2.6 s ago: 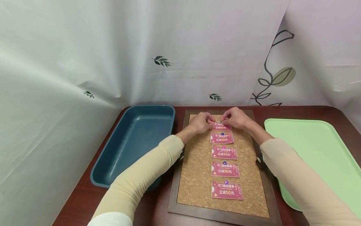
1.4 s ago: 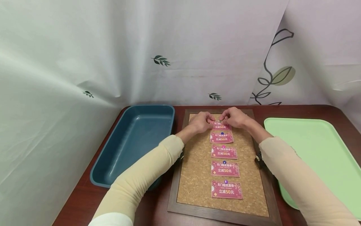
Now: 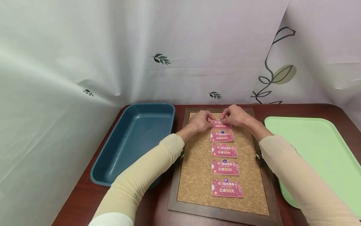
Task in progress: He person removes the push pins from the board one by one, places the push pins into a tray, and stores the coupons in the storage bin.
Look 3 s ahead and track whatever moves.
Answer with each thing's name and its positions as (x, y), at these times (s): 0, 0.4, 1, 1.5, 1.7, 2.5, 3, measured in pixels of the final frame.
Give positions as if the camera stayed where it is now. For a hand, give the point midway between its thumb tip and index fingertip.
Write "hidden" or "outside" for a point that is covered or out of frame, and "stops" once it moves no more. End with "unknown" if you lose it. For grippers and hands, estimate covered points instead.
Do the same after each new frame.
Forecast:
pink coupon: (221, 125) (220, 125) (221, 125) (222, 124) (222, 124) (220, 119) (204, 110)
green push pin: (221, 121) (221, 121) (221, 120) (222, 117) (223, 117) (228, 111) (234, 112)
left hand: (213, 122) (212, 122) (213, 123) (213, 123) (213, 123) (211, 116) (194, 108)
right hand: (220, 121) (220, 122) (220, 122) (222, 119) (222, 119) (227, 111) (234, 112)

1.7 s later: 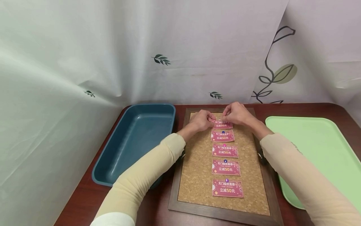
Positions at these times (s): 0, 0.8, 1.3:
pink coupon: (222, 124) (221, 119) (204, 111)
green push pin: (223, 117) (228, 111) (235, 112)
left hand: (213, 123) (212, 117) (194, 108)
right hand: (222, 119) (227, 111) (234, 112)

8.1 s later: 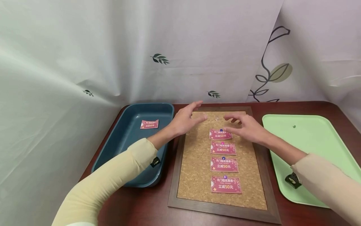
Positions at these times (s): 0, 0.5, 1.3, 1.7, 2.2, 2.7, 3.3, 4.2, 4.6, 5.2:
left hand: (203, 109) (207, 114) (214, 114) (217, 114) (222, 117) (222, 121) (214, 127) (213, 131) stops
right hand: (223, 124) (220, 128) (220, 129) stops

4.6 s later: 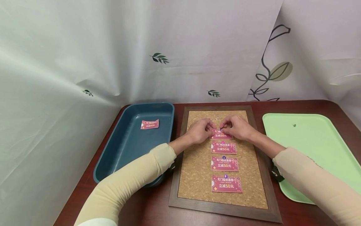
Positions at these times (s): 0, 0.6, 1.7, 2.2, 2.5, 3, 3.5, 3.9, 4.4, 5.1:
pink coupon: (221, 134) (221, 134) (221, 134) (221, 132) (221, 130) (213, 125) (180, 118) (154, 119) (148, 124) (148, 129)
blue push pin: (222, 129) (221, 129) (224, 128) (226, 126) (228, 124) (237, 122) (262, 118) (282, 120) (295, 126) (299, 129)
left hand: (213, 131) (212, 131) (212, 129) (213, 127) (213, 124) (204, 119) (171, 112) (143, 113) (136, 119) (137, 123)
right hand: (220, 130) (220, 131) (222, 129) (226, 128) (228, 125) (237, 123) (263, 119) (284, 121) (297, 127) (301, 130)

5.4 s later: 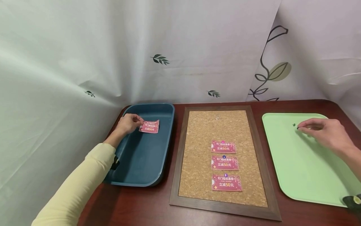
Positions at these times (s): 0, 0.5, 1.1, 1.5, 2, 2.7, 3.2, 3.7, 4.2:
left hand: (139, 123) (138, 123) (136, 118) (141, 116) (156, 116) (181, 117) (198, 123) (206, 130) (212, 132)
right hand: (301, 130) (301, 129) (302, 131) (300, 132) (303, 128) (280, 115) (246, 125) (230, 136) (223, 140)

